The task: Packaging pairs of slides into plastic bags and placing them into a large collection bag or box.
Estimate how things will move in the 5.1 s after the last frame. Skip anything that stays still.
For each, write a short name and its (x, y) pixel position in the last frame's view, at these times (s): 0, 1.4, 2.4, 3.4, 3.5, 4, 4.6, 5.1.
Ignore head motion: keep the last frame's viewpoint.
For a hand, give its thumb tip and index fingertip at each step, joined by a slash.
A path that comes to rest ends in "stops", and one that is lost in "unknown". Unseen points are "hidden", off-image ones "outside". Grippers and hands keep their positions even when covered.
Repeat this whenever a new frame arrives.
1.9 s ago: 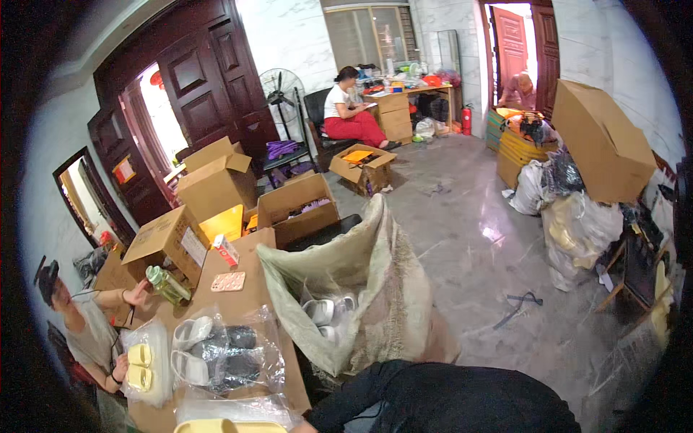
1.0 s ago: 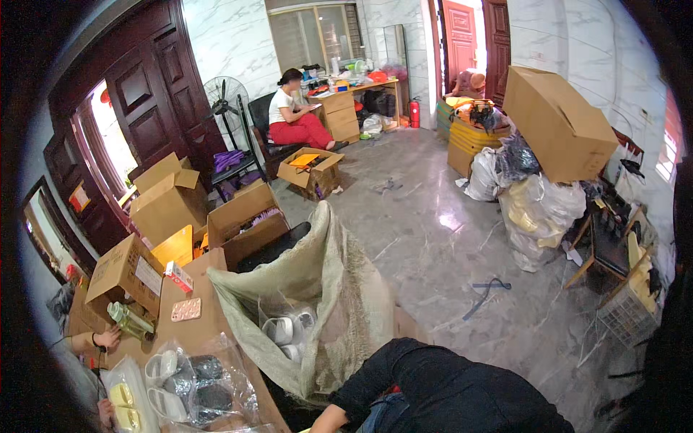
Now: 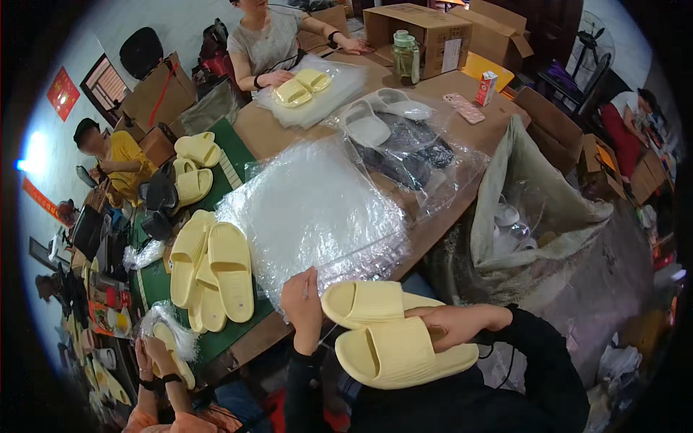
pair of yellow slides: (395, 334) (333, 222) (316, 225) stops
clear plastic bag: (316, 222) (318, 230) (311, 230) (315, 227) (303, 234) (298, 250) (311, 244) (315, 243)
left hand: (314, 275)/(310, 272) (377, 301)/(382, 282) (350, 308)/(352, 286) (346, 311)/(330, 290) (345, 309)/(331, 288) (352, 298)/(344, 279) (365, 278)/(356, 271) (364, 294)/(355, 287)
right hand: (425, 353)/(392, 332) (329, 238)/(335, 226) (362, 257)/(354, 229) (389, 355)/(360, 344) (365, 336)/(337, 316) (375, 320)/(343, 292) (382, 278)/(351, 242) (374, 258)/(352, 237)

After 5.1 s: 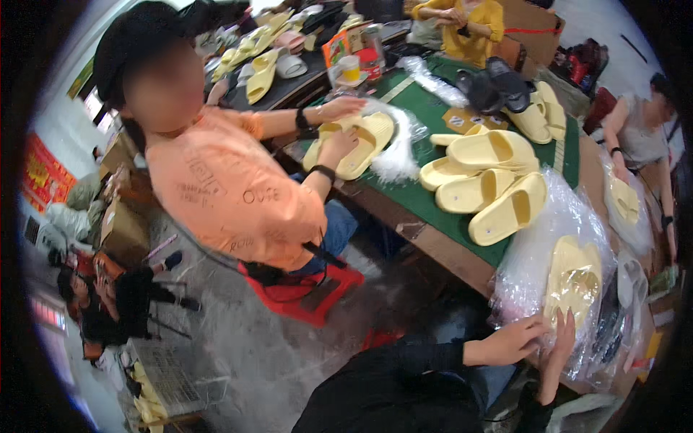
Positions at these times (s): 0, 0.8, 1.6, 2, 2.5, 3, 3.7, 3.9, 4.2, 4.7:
left hand: (535, 346)/(539, 337) (455, 355)/(455, 345) (503, 336)/(520, 317) (509, 335)/(519, 322) (551, 179)/(513, 123) (543, 202)/(513, 154) (542, 221)/(522, 173) (539, 256)/(545, 232) (517, 315)/(525, 303) (487, 328)/(502, 311)
right hand: (546, 334)/(560, 310) (524, 333)/(539, 307) (537, 331)/(546, 314) (531, 333)/(541, 313) (528, 337)/(542, 312) (529, 336)/(542, 313) (525, 339)/(540, 313) (525, 339)/(539, 313) (527, 337)/(541, 314) (511, 332)/(529, 306)

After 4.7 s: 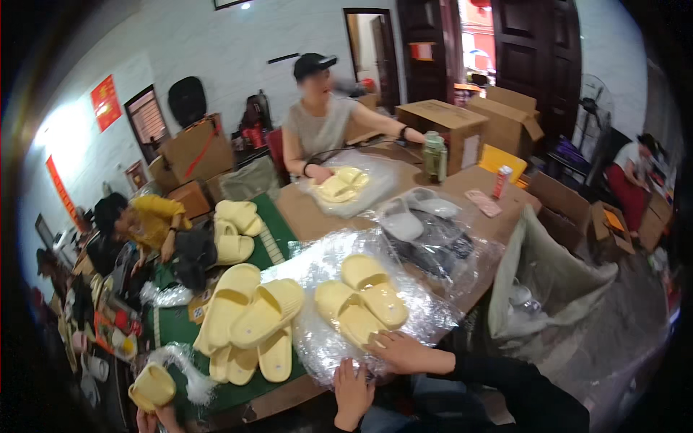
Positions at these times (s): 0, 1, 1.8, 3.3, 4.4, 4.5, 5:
pair of yellow slides: (361, 302) (361, 302) (362, 295) (431, 208) stops
clear plastic bag: (363, 306) (368, 309) (364, 303) (435, 218) stops
pair of yellow slides: (251, 307) (251, 307) (251, 307) (251, 307) (258, 297) (257, 295) (313, 273)
left hand: (375, 381)/(364, 365) (378, 383)/(364, 364) (381, 379)/(369, 358) (382, 374)/(369, 355) (265, 303)/(260, 293) (262, 301)/(258, 292) (309, 285)/(302, 272)
right hand: (387, 364)/(368, 343) (396, 390)/(353, 357) (412, 307)/(403, 297) (382, 348)/(367, 334) unknown

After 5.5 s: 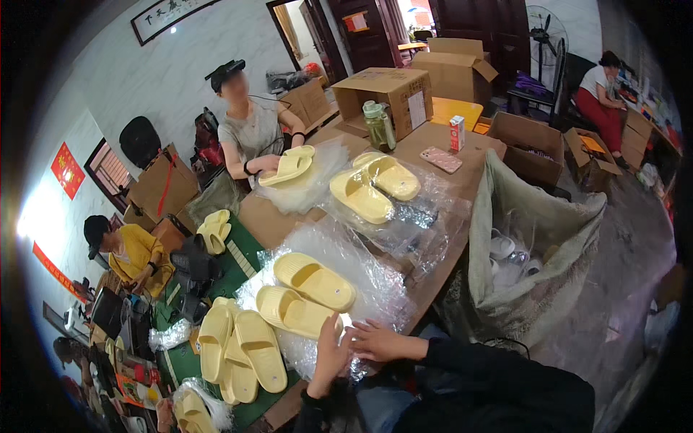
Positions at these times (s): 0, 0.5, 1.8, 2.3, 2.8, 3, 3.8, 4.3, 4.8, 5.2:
pair of yellow slides: (375, 186) (371, 186) (377, 114) (514, 131) (554, 159) (533, 216) hidden hidden hidden hidden
clear plastic bag: (381, 196) (378, 193) (380, 122) (520, 138) (556, 168) (537, 222) hidden hidden hidden hidden
bagged pair of white slides: hidden hidden (332, 178) (522, 234) (528, 215) (520, 239) (524, 261) (524, 259) (517, 265) (530, 274)
large pale green woven sack: (525, 254) (525, 254) (525, 254) (525, 254) (525, 254) (523, 275) (523, 271) (524, 269) stops
left hand: (350, 332)/(336, 314) (407, 363)/(400, 347) (412, 390)/(411, 378) (444, 374)/(449, 352) (505, 310)/(503, 273) (487, 326)/(486, 315) (511, 334)/(524, 327) (512, 331)/(523, 323) (504, 333)/(517, 323) (498, 336)/(508, 329)
right hand: (355, 349)/(340, 338) (367, 229)/(361, 207) (386, 138)/(393, 134) (541, 147)/(540, 151) (573, 198)/(578, 197) (560, 247)/(567, 240) (558, 287)/(565, 283) (568, 273)/(574, 267) (514, 291)/(505, 271) (485, 245)/(492, 240)

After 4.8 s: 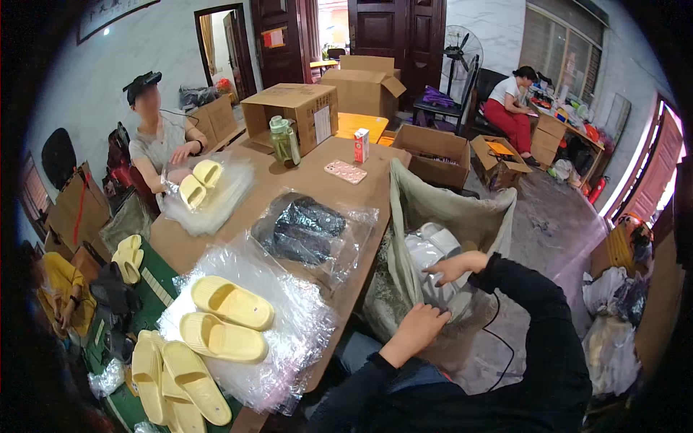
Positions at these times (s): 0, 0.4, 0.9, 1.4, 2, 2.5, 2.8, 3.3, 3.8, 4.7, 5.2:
bagged pair of white slides: (435, 258) (451, 258) (451, 258) (451, 258) (451, 258) (451, 258) (451, 258) (451, 258) (451, 258) hidden hidden
bagged pair of black slides: (302, 228) (302, 228) (304, 229) (375, 228) (451, 252) (431, 277) (436, 281) (436, 287) hidden hidden hidden
large pale green woven sack: (442, 263) (444, 262) (445, 255) (452, 259) (446, 255) (445, 264) (449, 263) (450, 267) (449, 270) (427, 261) (427, 261)
left hand: (435, 326)/(446, 315) (430, 331)/(438, 322) (413, 334)/(419, 325) (421, 331)/(425, 322) (427, 327)/(430, 317) (420, 329)/(430, 315) (424, 327)/(436, 311) (418, 327)/(431, 307) (418, 311)/(427, 285) (283, 371)/(272, 365) (284, 377)/(263, 365)
right hand: (436, 288)/(423, 271) (399, 248)/(405, 243) (319, 271)/(321, 253) (429, 195)/(421, 192) (491, 203)/(484, 203) (435, 256)/(440, 256) (459, 266)/(462, 265) (449, 287)/(466, 282) (452, 272)/(446, 267) (313, 375)/(295, 358) (232, 341)/(224, 328)

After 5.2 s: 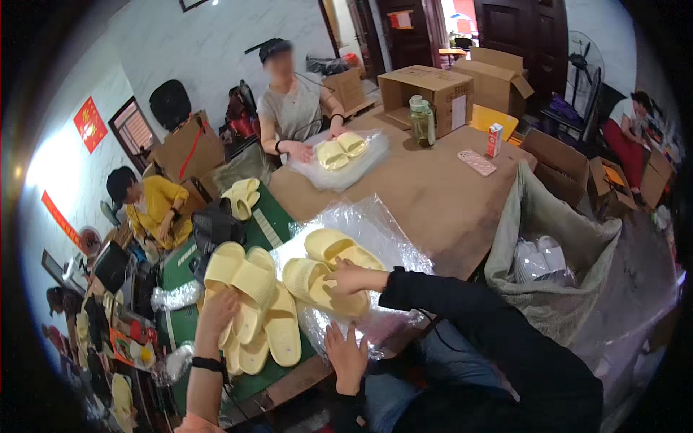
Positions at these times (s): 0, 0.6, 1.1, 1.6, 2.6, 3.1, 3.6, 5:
pair of yellow slides: (334, 271) (353, 271) (399, 329) (405, 352) (426, 337) (440, 352) (441, 353) (429, 324)
left hand: (365, 339)/(351, 323) (374, 341)/(358, 322) (384, 339)/(372, 317) (387, 345)/(381, 327) (356, 319)/(352, 309) (366, 325)/(363, 320) (383, 338)/(374, 319) (354, 318)/(352, 307)
right hand: (330, 293)/(325, 280) (348, 286)/(350, 278) (430, 336)/(408, 324) (445, 356)/(421, 351) (447, 350)/(449, 342) (465, 356)/(453, 357) (463, 359)/(458, 357) (445, 338)/(445, 333)

